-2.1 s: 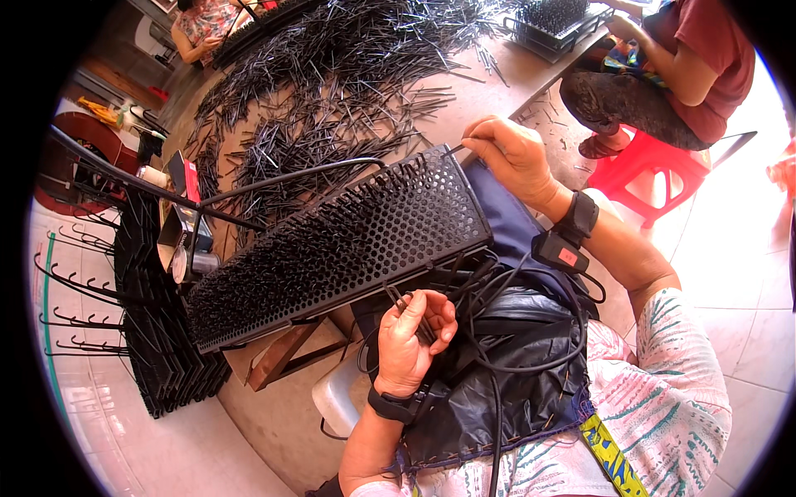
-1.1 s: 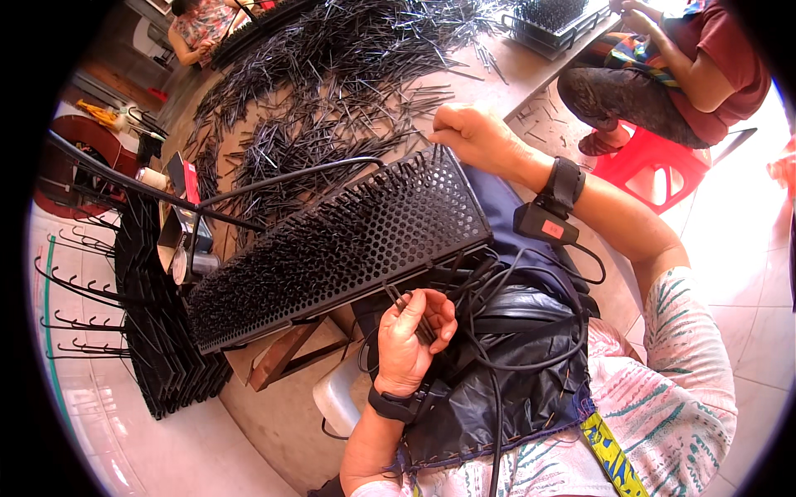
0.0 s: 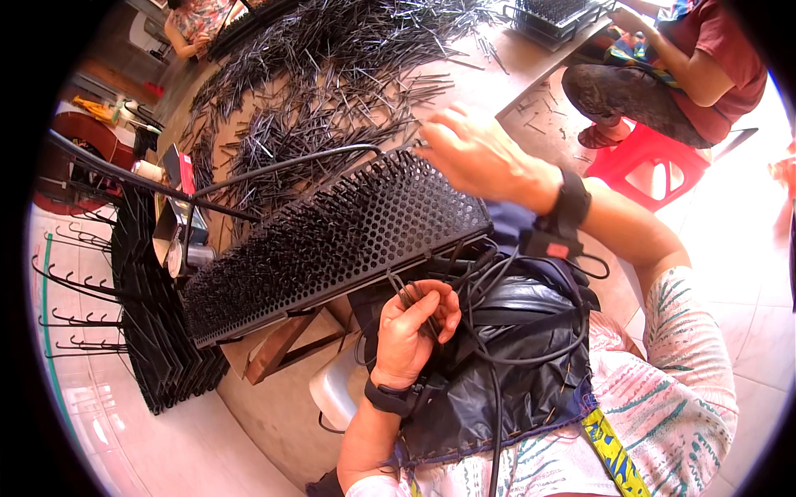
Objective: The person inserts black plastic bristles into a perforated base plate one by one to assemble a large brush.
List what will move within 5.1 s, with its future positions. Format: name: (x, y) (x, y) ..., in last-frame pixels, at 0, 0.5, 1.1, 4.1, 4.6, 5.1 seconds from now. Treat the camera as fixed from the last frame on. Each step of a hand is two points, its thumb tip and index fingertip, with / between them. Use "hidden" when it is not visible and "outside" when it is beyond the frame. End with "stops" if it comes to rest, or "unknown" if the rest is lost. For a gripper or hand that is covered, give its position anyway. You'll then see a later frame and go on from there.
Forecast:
bunch of black plastic bristles: (418, 311) (438, 329) (440, 319) (435, 307) stops
black plastic bristle: hidden hidden (434, 269) (413, 134) stops
left hand: (433, 293)/(447, 289) (449, 303)/(462, 300) (442, 298)/(465, 299) (440, 295)/(460, 295) stops
right hand: (424, 161)/(431, 143) (418, 297)/(414, 287) (435, 238)/(426, 224) (433, 133)/(429, 127) (426, 138)/(422, 131) (433, 140)/(431, 133)

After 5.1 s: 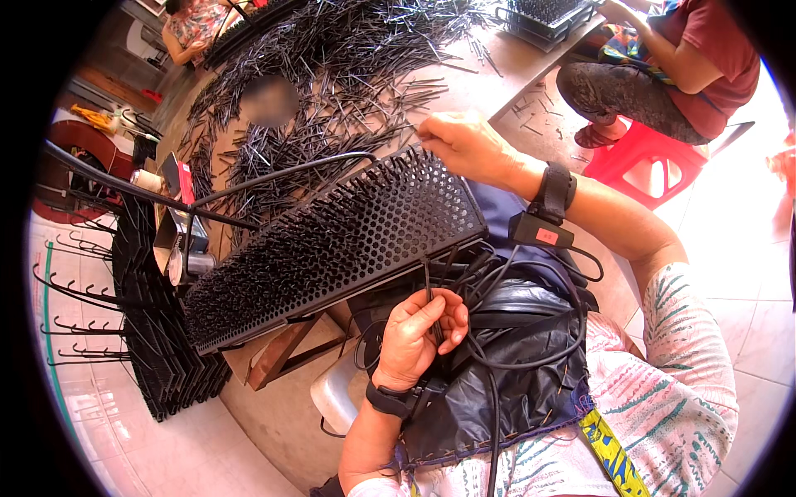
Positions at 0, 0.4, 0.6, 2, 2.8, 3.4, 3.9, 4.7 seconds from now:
bunch of black plastic bristles: (433, 312) (433, 312) (432, 316) (428, 314) (435, 314) (415, 310) stops
left hand: (437, 297)/(457, 299) (436, 299)/(457, 300) (427, 294)/(451, 289) (427, 289)/(446, 286) (453, 325)/(457, 297) (424, 306)/(414, 268) (399, 293)/(409, 267) (408, 293)/(423, 272)
right hand: (428, 145)/(425, 138) (425, 144)/(425, 139) (430, 142)/(431, 137) (437, 177)/(436, 173) (426, 144)/(426, 137) (417, 147)/(415, 138) (411, 161)/(415, 158) (412, 163)/(416, 157)

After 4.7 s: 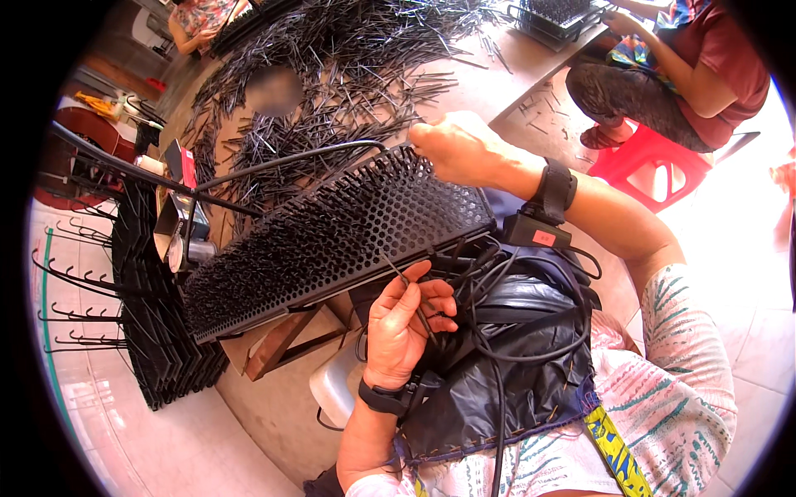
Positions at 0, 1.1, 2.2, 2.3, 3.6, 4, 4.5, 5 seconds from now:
bunch of black plastic bristles: (415, 306) (418, 304) (413, 303) (413, 303) (428, 307) (434, 314) (422, 306) (425, 313)
black plastic bristle: hidden hidden hidden hidden (422, 286) (433, 276) (434, 141) (412, 142)
left hand: (413, 285)/(428, 264) (419, 291)/(432, 267) (415, 297)/(428, 271) (415, 297)/(428, 271) (434, 312)/(454, 294) (434, 305)/(452, 285) (421, 294)/(432, 266) (420, 291)/(429, 263)
right hand: (422, 154)/(426, 149) (416, 157)/(413, 153) (403, 160)/(399, 151) (401, 160)/(398, 152) (428, 274)/(421, 255) (435, 253)/(433, 239) (450, 125)/(454, 116) (427, 140)/(425, 133)

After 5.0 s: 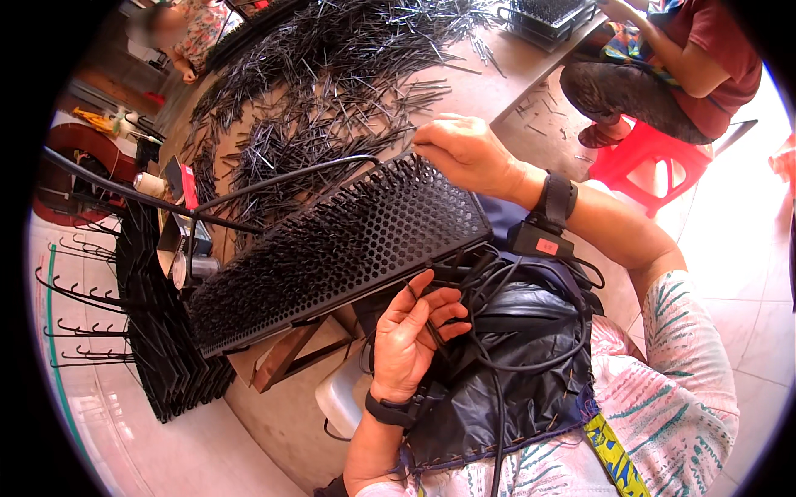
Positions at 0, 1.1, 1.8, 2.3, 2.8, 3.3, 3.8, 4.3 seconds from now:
black plastic bristle: hidden (435, 229) (412, 150) hidden hidden hidden hidden hidden
black plastic bristle: hidden hidden hidden hidden (418, 280) (376, 169) (350, 179) hidden
left hand: (422, 301)/(430, 272) (430, 306)/(437, 271) (423, 304)/(435, 276) (428, 303)/(428, 267) (447, 308)/(421, 259) (443, 307)/(423, 260) unknown
right hand: (423, 149)/(421, 142) (447, 192)/(447, 185) (439, 151)/(432, 146) (427, 238)/(423, 221) (416, 244)/(418, 235) (395, 169)/(387, 163) (385, 190)/(377, 183) (411, 151)/(414, 138)

